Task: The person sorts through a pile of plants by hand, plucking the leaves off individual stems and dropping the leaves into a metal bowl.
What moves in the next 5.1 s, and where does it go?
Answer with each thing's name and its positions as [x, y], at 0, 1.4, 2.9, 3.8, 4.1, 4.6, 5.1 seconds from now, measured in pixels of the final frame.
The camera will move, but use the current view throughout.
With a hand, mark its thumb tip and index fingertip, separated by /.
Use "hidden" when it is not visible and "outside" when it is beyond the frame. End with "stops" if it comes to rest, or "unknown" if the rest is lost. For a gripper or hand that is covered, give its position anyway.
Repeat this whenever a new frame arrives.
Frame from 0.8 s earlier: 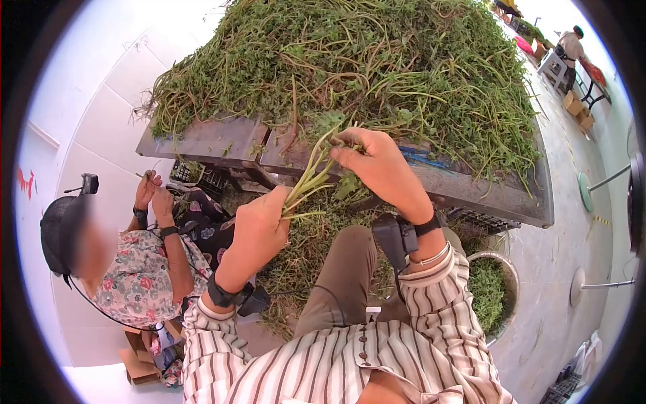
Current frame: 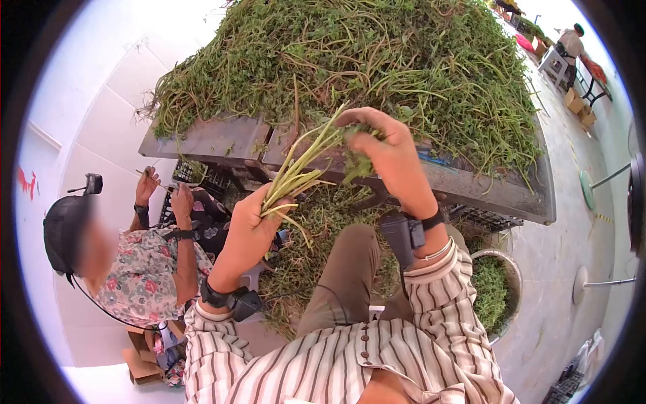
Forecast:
bunch of green stems: [291, 177] [285, 180] [248, 173] [289, 169] [241, 172] [201, 170] [244, 191]
handful of green leaves: [357, 160] [366, 156] [403, 127] [358, 152] [428, 117] [406, 134] hidden
left hand: [291, 200]/[292, 195] [272, 213]/[282, 218] [241, 204]/[253, 214] [273, 205]/[286, 201] [231, 201]/[245, 208] [206, 202]/[211, 207] [244, 203]/[250, 211]
right hand: [354, 133]/[342, 125] [356, 135]/[347, 114] [411, 104]/[399, 106] [362, 126]/[357, 114] [443, 95]/[436, 96] [404, 150]/[412, 120] [519, 282]/[520, 277]

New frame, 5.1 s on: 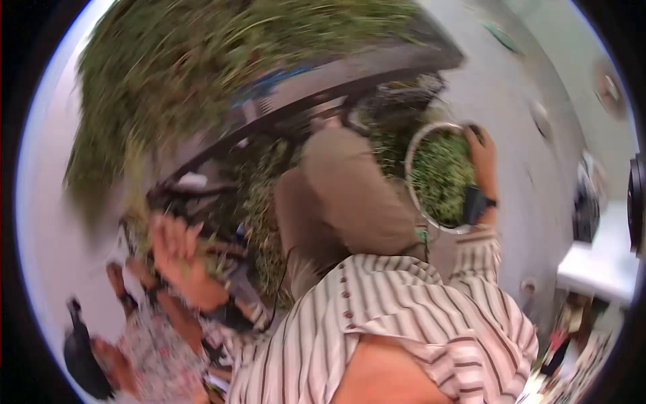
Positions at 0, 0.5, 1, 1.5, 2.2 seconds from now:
bunch of green stems: [146, 217] [166, 211] [178, 214] [181, 200] [182, 213]
left hand: [154, 227]/[162, 229] [172, 217]/[180, 204] [194, 213]/[197, 210] [175, 212]/[196, 201] [179, 217]/[192, 208]
right hand: [467, 133]/[465, 128] [390, 95]/[373, 94] [180, 219]/[181, 218] [182, 186]/[184, 196] [185, 165]/[185, 178]

